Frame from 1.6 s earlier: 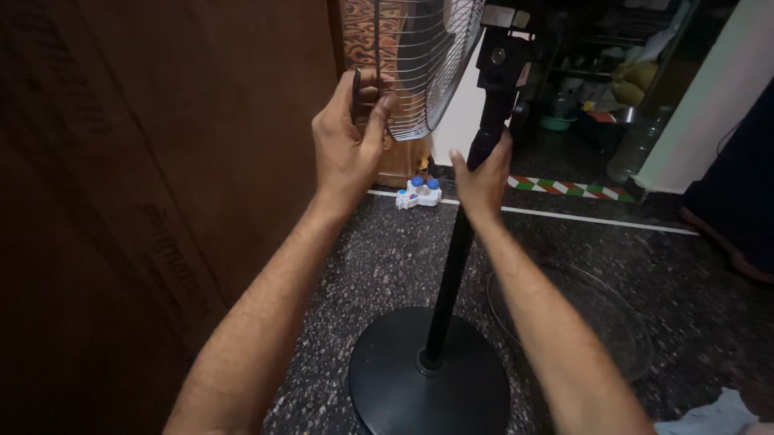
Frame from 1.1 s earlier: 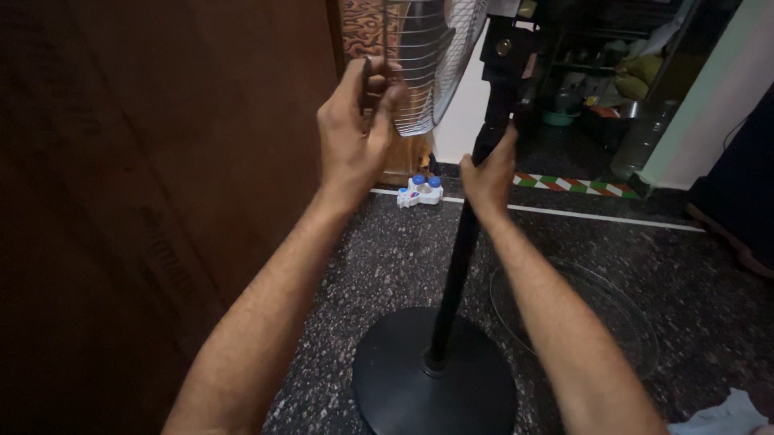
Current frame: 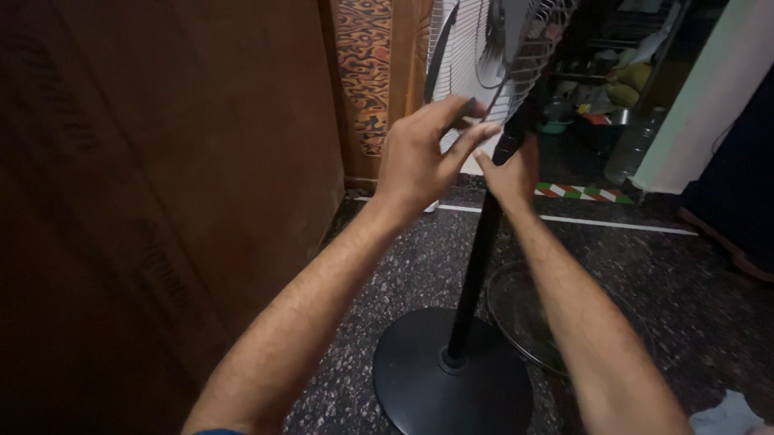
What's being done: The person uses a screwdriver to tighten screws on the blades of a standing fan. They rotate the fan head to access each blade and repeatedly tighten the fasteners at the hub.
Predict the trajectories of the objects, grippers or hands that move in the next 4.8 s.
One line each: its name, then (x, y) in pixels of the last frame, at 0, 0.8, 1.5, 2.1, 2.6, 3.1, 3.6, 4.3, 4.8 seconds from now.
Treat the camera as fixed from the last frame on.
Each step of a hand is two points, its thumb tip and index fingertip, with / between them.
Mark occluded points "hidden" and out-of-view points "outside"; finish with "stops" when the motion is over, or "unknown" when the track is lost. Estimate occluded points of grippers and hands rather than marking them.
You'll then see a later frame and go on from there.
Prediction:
black standing fan: (510, 140) (505, 138) (492, 131) (485, 129) (480, 132) (478, 131) (486, 134) (488, 133) (490, 143)
blue-handled screwdriver: (464, 111) (457, 229) (456, 208) (453, 207) (454, 206) (455, 206) (464, 204) (461, 202) (466, 217)
left hand: (494, 132)/(480, 111) (494, 220)/(472, 184) (482, 217)/(462, 184) (473, 220)/(452, 190) (474, 219)/(453, 187) (474, 218)/(456, 190) (483, 216)/(459, 188) (484, 216)/(459, 187) (481, 233)/(463, 198)
right hand: (476, 154)/(515, 127) (486, 145)/(523, 117) (468, 144)/(488, 137) (454, 147)/(493, 121) (457, 147)/(487, 124) (456, 148)/(498, 116) (466, 154)/(515, 118) (463, 159)/(512, 118) (460, 157)/(516, 133)

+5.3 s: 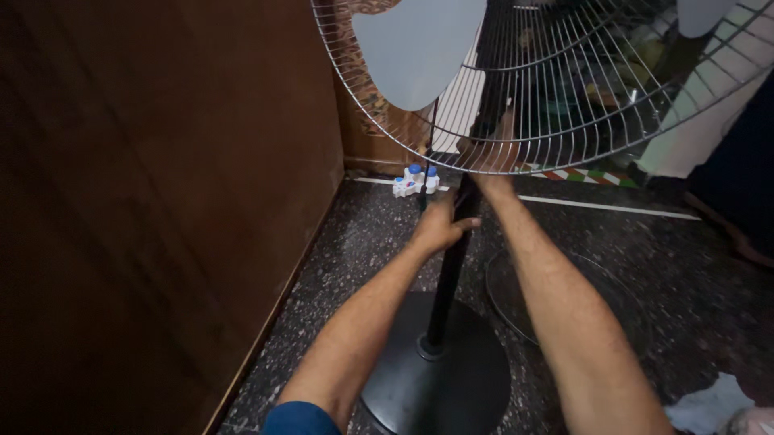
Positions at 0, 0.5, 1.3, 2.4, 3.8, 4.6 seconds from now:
black standing fan: (486, 123) (480, 124) (486, 121) (480, 115) (489, 146) (483, 133)
right hand: (460, 142)/(505, 108) (455, 148)/(487, 113) (458, 142)/(487, 102) (456, 140)/(473, 114) (467, 154)/(484, 115) (505, 191)/(507, 171)

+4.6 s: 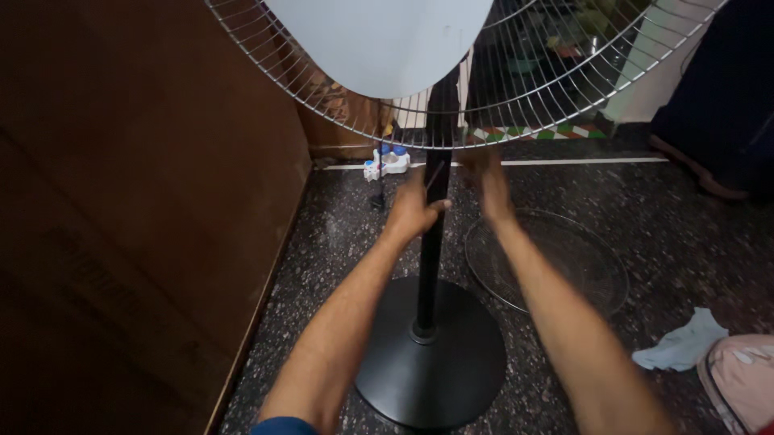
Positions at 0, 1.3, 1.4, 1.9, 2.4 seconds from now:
black standing fan: (443, 106) (450, 116) (448, 117) (452, 122) (441, 110)
blue-handled screwdriver: (432, 181) (438, 175) (437, 177) (436, 186) (386, 231)
left hand: (449, 203)/(429, 167) (455, 198)/(433, 157) (455, 199)/(431, 156) (456, 207)/(430, 167) (434, 204)/(401, 161)
right hand: (475, 166)/(475, 144) (426, 273)/(440, 237) (431, 269)/(444, 244) (431, 346)/(402, 385) outside

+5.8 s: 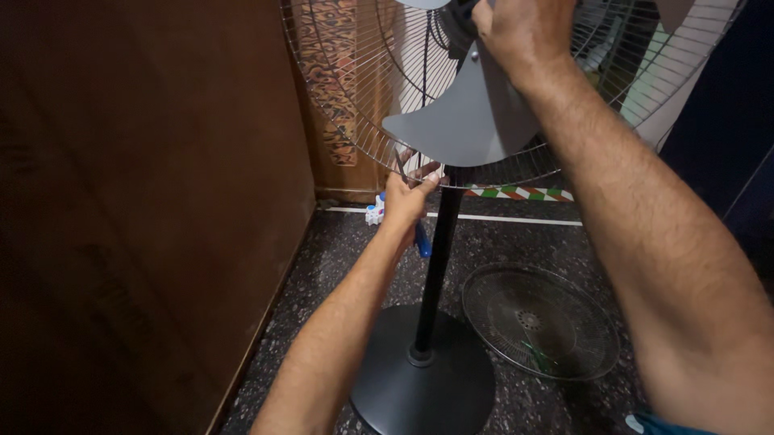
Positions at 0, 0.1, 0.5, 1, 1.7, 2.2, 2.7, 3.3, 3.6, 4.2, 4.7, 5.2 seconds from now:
black standing fan: (456, 176) (455, 177) (459, 178) (460, 175) (486, 165) stops
blue-handled screwdriver: (418, 232) (419, 233) (426, 232) (404, 242) (444, 198) (489, 149) (611, 140) (600, 106) (576, 98) (559, 116) (548, 203) (534, 307)
grey three-blade fan rotor: hidden (481, 35) (477, 43) (473, 33) (503, 10) (503, 10) (511, 8) (514, 3) outside outside (499, 1) (507, 4)
left hand: (435, 179)/(419, 149) (436, 179)/(420, 149) (437, 181)/(423, 157) (445, 188)/(437, 198) (439, 101)/(454, 125) (457, 51)/(466, 80) (522, 66)/(477, 32) (449, 84)/(421, 8) (446, 86)/(450, 51) (392, 79)/(418, 9) (432, 125)/(438, 76) (404, 38)/outside

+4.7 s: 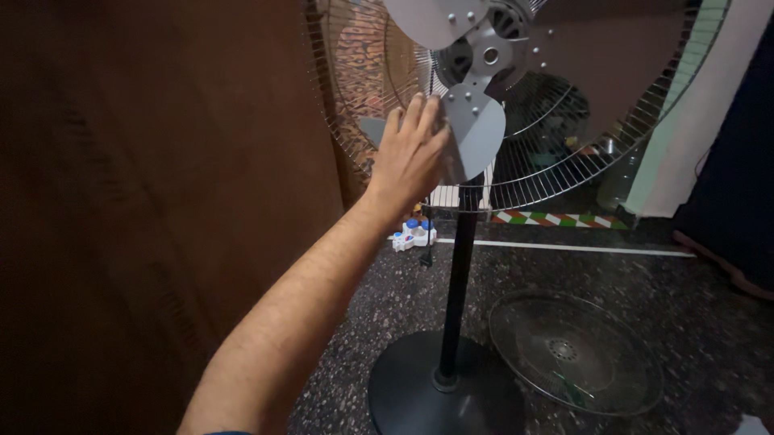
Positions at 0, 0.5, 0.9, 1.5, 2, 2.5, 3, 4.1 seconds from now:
blue-handled screwdriver: (539, 229) (526, 326) (514, 412) (513, 289) (554, 79) (547, 128) (513, 178) (519, 177)
left hand: (438, 160)/(442, 119) (410, 89)/(445, 14) (422, 128)/(444, 62) (422, 87)/(415, 47) (434, 127)/(423, 46) (431, 117)/(433, 47) (433, 116)/(439, 45) (443, 120)/(440, 49)
right hand: (516, 414)/(481, 360) (504, 403)/(471, 355) (496, 360)/(470, 315) (486, 283)/(486, 233) (542, 103)/(553, 63) (536, 134)/(545, 115) (505, 184)/(514, 183) (504, 190)/(522, 170)

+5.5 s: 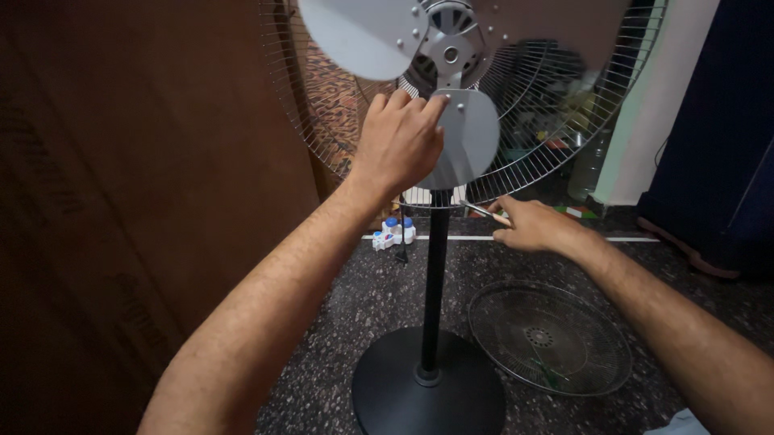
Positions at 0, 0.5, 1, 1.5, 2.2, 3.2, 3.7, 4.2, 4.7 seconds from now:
blue-handled screwdriver: (496, 216) (501, 217) (513, 183) (512, 165) (545, 60) (527, 58) (515, 51) (520, 50) (521, 50)
grey three-blade fan rotor: (451, 54) (455, 54) (460, 49) (467, 47) (478, 45) (477, 47) (476, 39) stops
left hand: (435, 127)/(436, 100) (428, 75)/(426, 51) (469, 74)/(478, 7) (477, 72)/(477, 18) (495, 59)/(470, 23) (497, 59)/(475, 30) (494, 62)/(479, 18) stops
right hand: (499, 238)/(496, 208) (514, 238)/(507, 210) (513, 199)/(510, 174) (515, 185)/(512, 145) (564, 103)/(558, 69) (557, 95)/(539, 55) (537, 83)/(524, 47) (548, 83)/(525, 44) (550, 78)/(527, 47)

